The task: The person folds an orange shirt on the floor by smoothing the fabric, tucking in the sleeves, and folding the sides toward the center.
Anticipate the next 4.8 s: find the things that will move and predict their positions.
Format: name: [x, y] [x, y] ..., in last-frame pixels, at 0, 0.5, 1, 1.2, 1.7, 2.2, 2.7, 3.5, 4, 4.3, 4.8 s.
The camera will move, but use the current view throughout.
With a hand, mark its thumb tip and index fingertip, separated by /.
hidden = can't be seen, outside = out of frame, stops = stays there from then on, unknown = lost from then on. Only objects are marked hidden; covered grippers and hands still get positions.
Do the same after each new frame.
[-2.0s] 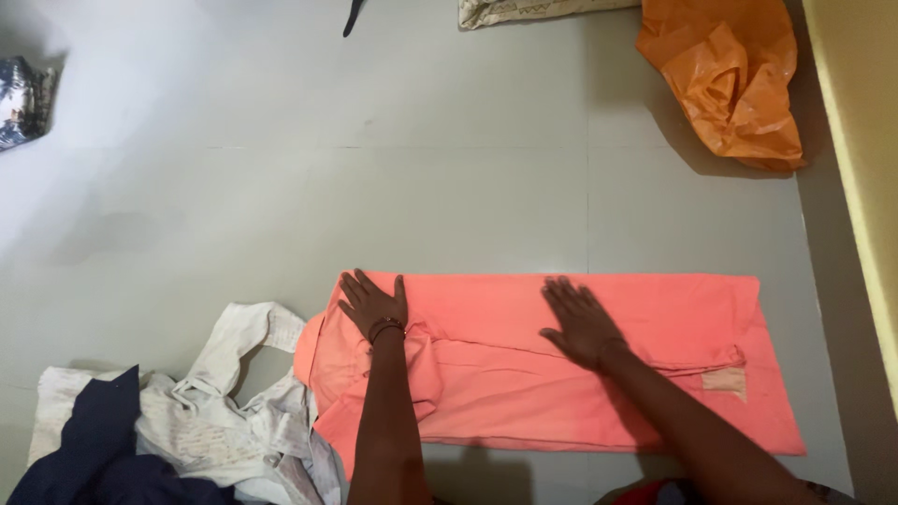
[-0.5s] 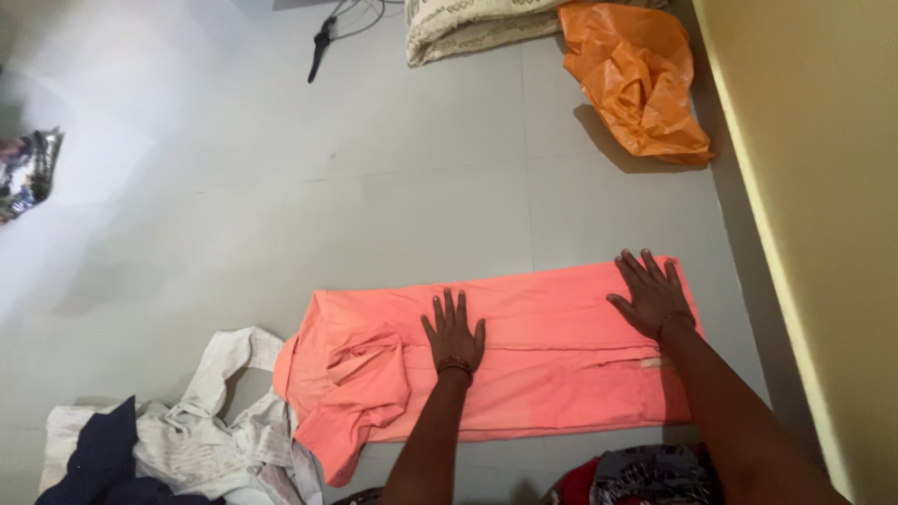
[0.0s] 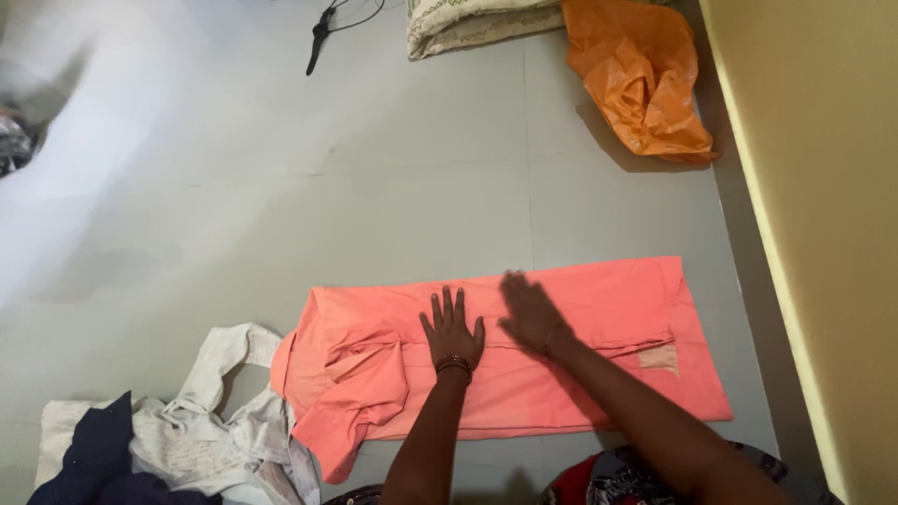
left hand: [480, 319]/[458, 288] [480, 317]/[458, 288] [480, 317]/[457, 288] [472, 312]/[438, 286] [399, 295]/[359, 287] [361, 290]/[321, 285] [356, 292]/[314, 289] [485, 324]/[460, 293] stops
right hand: [505, 321]/[512, 279] [562, 306]/[583, 266] [606, 290]/[643, 259] [612, 293]/[648, 261] [613, 300]/[651, 270] [612, 301]/[650, 270] [613, 303]/[648, 271] [610, 296]/[647, 264] [561, 297]/[589, 257] [522, 322]/[540, 280] [603, 316]/[621, 275]

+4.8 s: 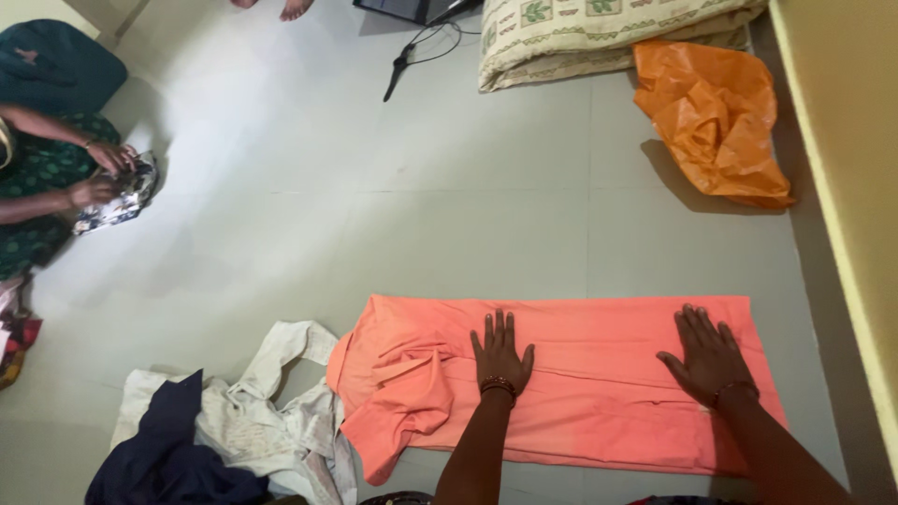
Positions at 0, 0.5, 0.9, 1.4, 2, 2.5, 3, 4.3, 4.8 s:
left hand: [531, 346]/[508, 312] [528, 343]/[505, 311] [533, 341]/[510, 308] [530, 341]/[507, 309] [530, 341]/[507, 309] [532, 343]/[507, 311] [528, 338]/[505, 306] [397, 296]/[370, 285] [421, 420]/[388, 378]
right hand: [661, 353]/[682, 311] [671, 347]/[681, 322] [678, 348]/[687, 323] [675, 346]/[683, 322] [674, 344]/[682, 319] [586, 330]/[603, 296] [622, 333]/[653, 297] [653, 341]/[688, 309] [646, 346]/[664, 316]

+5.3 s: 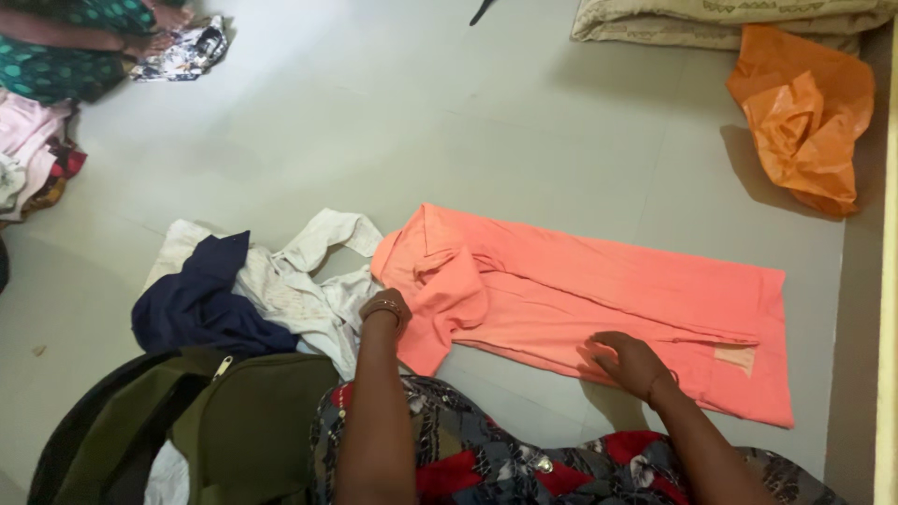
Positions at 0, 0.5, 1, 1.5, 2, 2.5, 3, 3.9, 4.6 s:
left hand: [405, 316]/[398, 313] [521, 292]/[519, 303] [532, 294]/[535, 303] [476, 283]/[471, 285] [443, 291]/[460, 249] [451, 302]/[450, 264] [448, 275]/[450, 280] [445, 261]/[445, 265] [456, 258]/[457, 255]
right hand: [600, 359]/[598, 341] [565, 355]/[573, 305] [646, 300]/[639, 312] [674, 300]/[675, 308] [560, 445]/[543, 443] [700, 306]/[707, 282] [677, 315]/[677, 306] [719, 324]/[705, 320] [706, 319]/[707, 307]

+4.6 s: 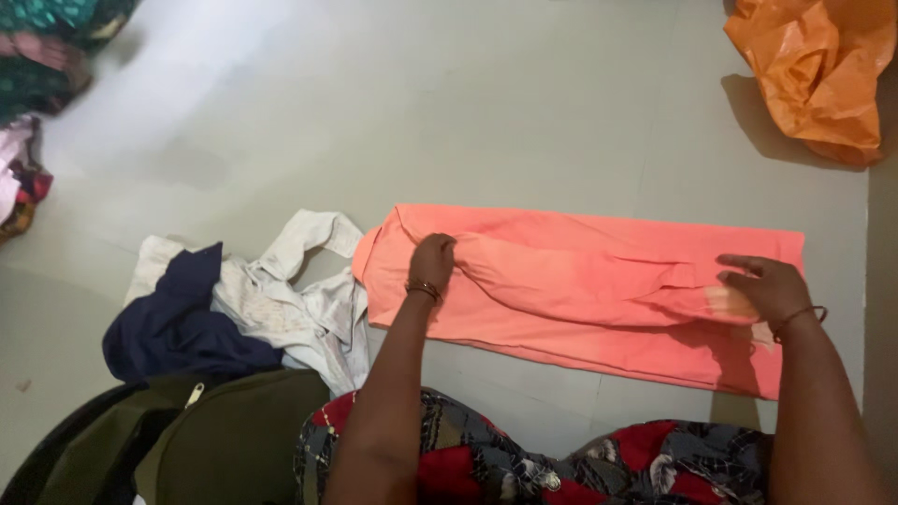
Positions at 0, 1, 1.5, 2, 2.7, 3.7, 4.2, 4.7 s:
orange long-sleeved shirt: [572, 290] [568, 292] [563, 294] [573, 290] [572, 285] [561, 278] [571, 278] [550, 276]
left hand: [449, 244]/[450, 241] [416, 225]/[414, 226] [428, 209]/[425, 211] [485, 237]/[465, 214] [445, 208]/[429, 192] [404, 343]/[404, 325] [407, 330]/[416, 319] [408, 347]/[409, 336]
right hand: [724, 277]/[723, 263] [748, 265]/[750, 247] [741, 274]/[745, 259] [688, 290]/[713, 253] [694, 286]/[722, 250] [690, 356]/[677, 296] [659, 370]/[650, 365] [663, 360]/[653, 356]

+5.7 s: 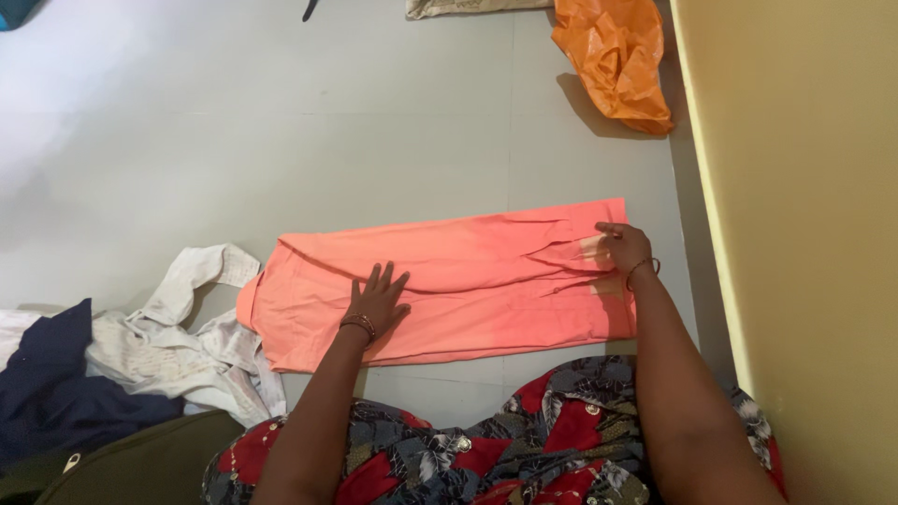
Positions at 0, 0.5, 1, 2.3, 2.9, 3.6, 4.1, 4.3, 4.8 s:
orange long-sleeved shirt: [449, 286] [469, 286] stops
left hand: [408, 310]/[406, 273] [417, 277]/[408, 253] [381, 255]/[345, 237] [328, 227]/[297, 225] [438, 261]/[420, 236] [436, 262]/[419, 236] [435, 263]/[417, 238] [432, 261]/[414, 240] [288, 289]/[235, 268]
right hand: [604, 241]/[599, 226] [567, 241]/[575, 221] [554, 261]/[554, 233] [550, 261]/[548, 235] [542, 256]/[544, 227] [518, 248]/[542, 216] [544, 245]/[563, 212] [550, 247]/[565, 218] [544, 308]/[540, 289]

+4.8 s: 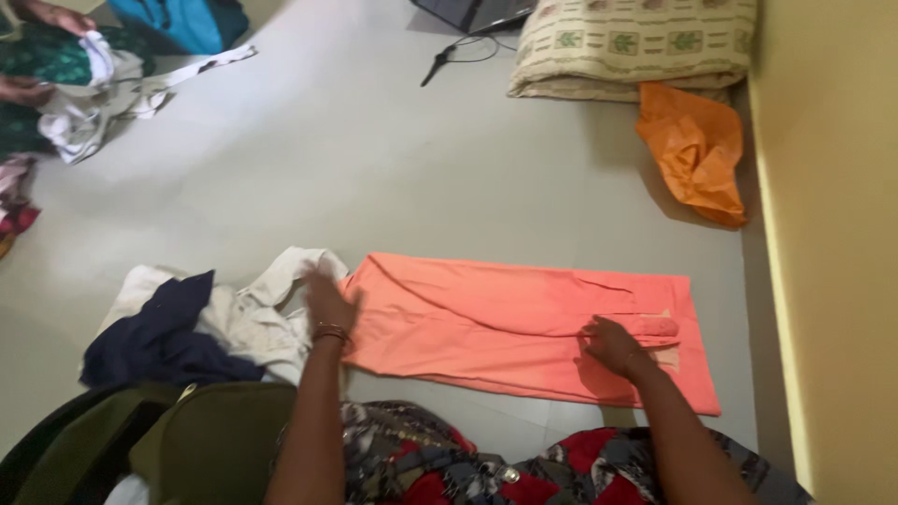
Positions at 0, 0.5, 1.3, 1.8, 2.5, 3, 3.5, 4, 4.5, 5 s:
left hand: [362, 288]/[326, 261] [438, 352]/[406, 327] [428, 317]/[411, 299] [496, 312]/[483, 283] [455, 298]/[434, 277] [453, 298]/[433, 276] [445, 297]/[431, 279] stops
right hand: [582, 350]/[579, 333] [601, 360]/[606, 343] [577, 344]/[590, 318] [563, 332]/[573, 302] [561, 337]/[572, 302] [551, 352]/[551, 314] stops

